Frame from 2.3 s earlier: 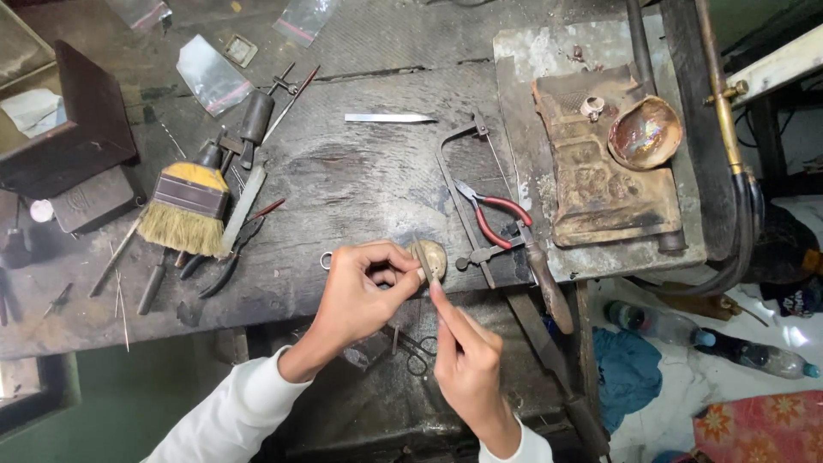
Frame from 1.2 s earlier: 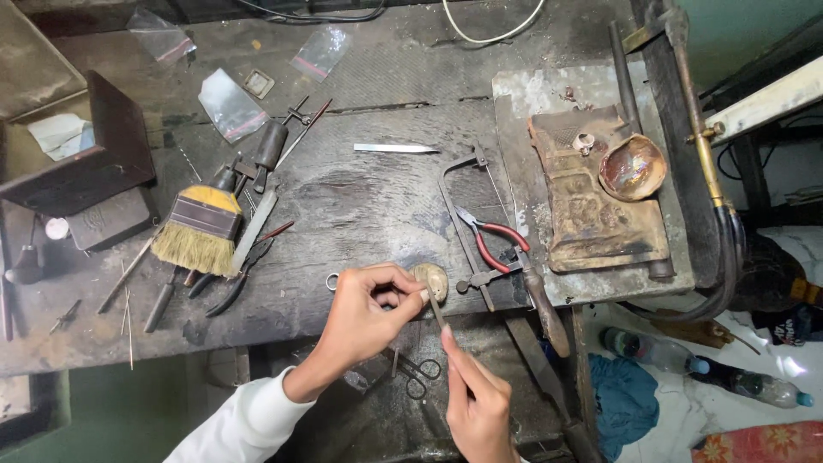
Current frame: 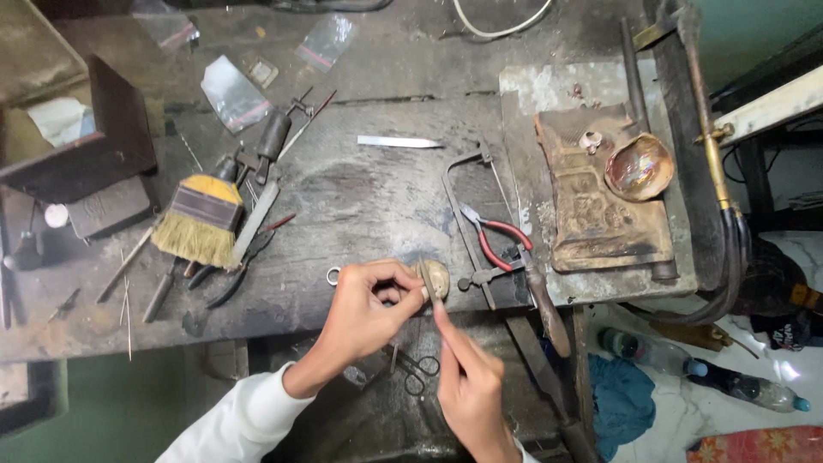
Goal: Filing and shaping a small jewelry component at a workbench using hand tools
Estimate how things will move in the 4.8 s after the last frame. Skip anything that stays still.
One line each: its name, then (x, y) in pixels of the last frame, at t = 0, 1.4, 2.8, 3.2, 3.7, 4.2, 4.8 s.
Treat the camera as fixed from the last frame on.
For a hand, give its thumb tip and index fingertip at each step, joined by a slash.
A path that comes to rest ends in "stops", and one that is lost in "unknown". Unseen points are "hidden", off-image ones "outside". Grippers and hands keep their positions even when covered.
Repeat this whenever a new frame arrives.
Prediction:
slim metal hand file: (435, 300) (476, 433) (443, 307) (445, 308) (456, 320) (445, 317) (443, 316)
left hand: (422, 290)/(421, 299) (429, 286)/(427, 291) (422, 295)/(422, 292) (426, 295)/(423, 288) (417, 293)/(419, 289) (425, 295)/(406, 274) (425, 292)/(424, 280)
right hand: (440, 341)/(442, 308) (479, 451)/(475, 455) (463, 347)/(453, 326) (463, 348)/(455, 329) (467, 355)/(463, 326) (455, 358)/(449, 334) (451, 359)/(446, 337)

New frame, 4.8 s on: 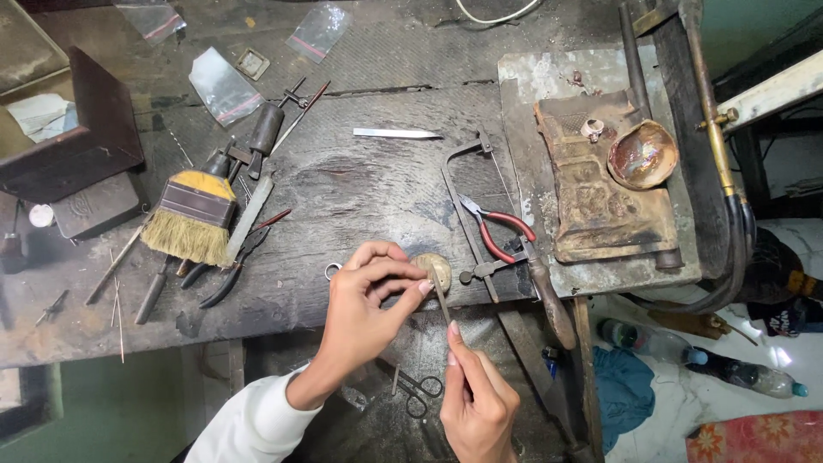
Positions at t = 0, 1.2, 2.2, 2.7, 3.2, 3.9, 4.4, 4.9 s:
slim metal hand file: (445, 310) (443, 306) (451, 324) (426, 276) (451, 318) (447, 310) (442, 298) (418, 265)
right hand: (454, 353)/(449, 331) (458, 346)/(452, 320) (464, 359)/(455, 331) (447, 331)/(439, 298) (467, 358)/(459, 331) (466, 348)/(457, 322) (458, 339)/(450, 312) (448, 313)/(443, 282)

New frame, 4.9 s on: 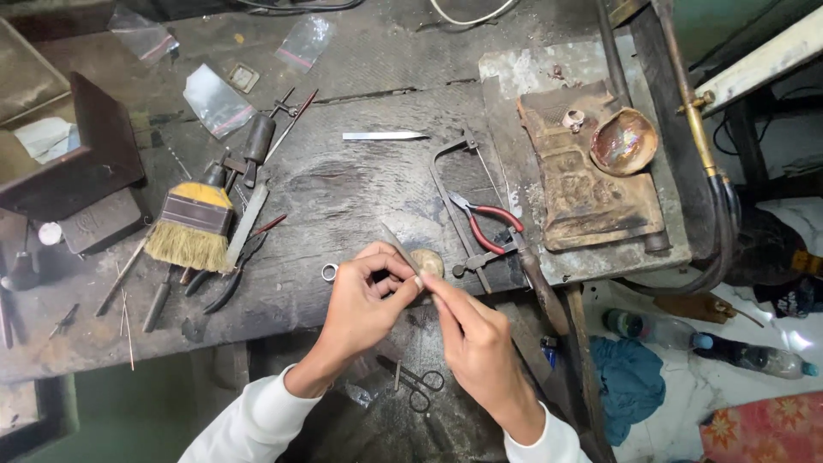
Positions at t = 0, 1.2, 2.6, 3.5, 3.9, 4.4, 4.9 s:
slim metal hand file: (409, 260) (445, 310) (449, 304) (438, 285) (446, 301) (425, 264) (446, 299)
right hand: (440, 305)/(433, 275) (464, 349)/(452, 321) (462, 337)/(453, 310) (459, 331)/(447, 303) (463, 338)/(450, 310) (454, 321)/(439, 289) (465, 338)/(452, 307)

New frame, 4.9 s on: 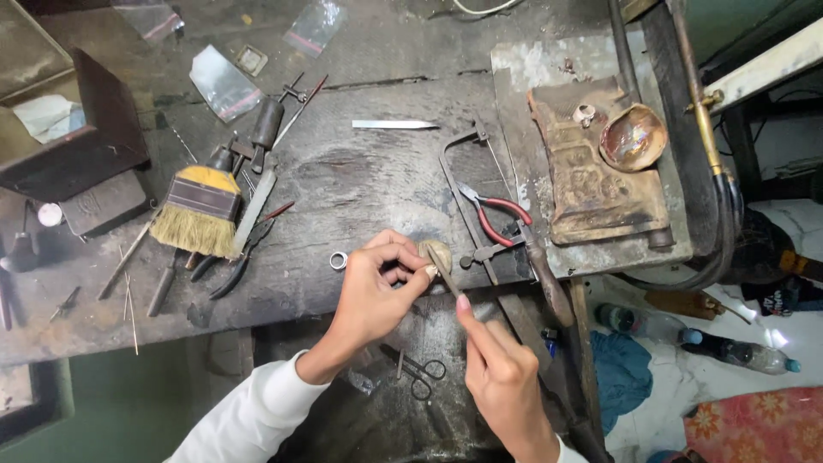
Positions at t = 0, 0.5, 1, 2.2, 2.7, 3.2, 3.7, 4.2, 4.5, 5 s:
slim metal hand file: (451, 286) (440, 264) (460, 261) (441, 259) (436, 269) (450, 297) (439, 262) (448, 278) stops
right hand: (468, 324)/(458, 293) (462, 313)/(451, 283) (474, 306)/(471, 272) (456, 307)/(451, 280) (453, 318)/(448, 291) (460, 328)/(457, 299) (459, 308)/(450, 282) (464, 312)/(453, 286) (465, 312)/(454, 285) (468, 319)/(457, 291)

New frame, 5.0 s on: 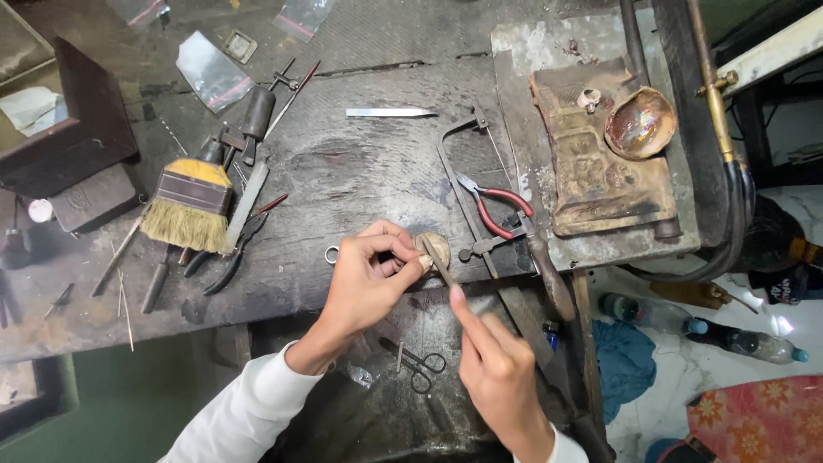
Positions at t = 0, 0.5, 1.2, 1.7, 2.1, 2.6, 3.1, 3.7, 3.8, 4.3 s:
slim metal hand file: (446, 277) (452, 267) (454, 287) (441, 262) (442, 265) (439, 257) (442, 265) (440, 259) (445, 273) (448, 253)
right hand: (467, 319)/(455, 291) (472, 314)/(465, 285) (471, 329)/(467, 301) (461, 312)/(453, 283) (462, 316)/(454, 283) (462, 313)/(451, 278) (461, 314)/(451, 281) (460, 314)/(451, 280) (462, 321)/(454, 289) (465, 305)/(459, 272)

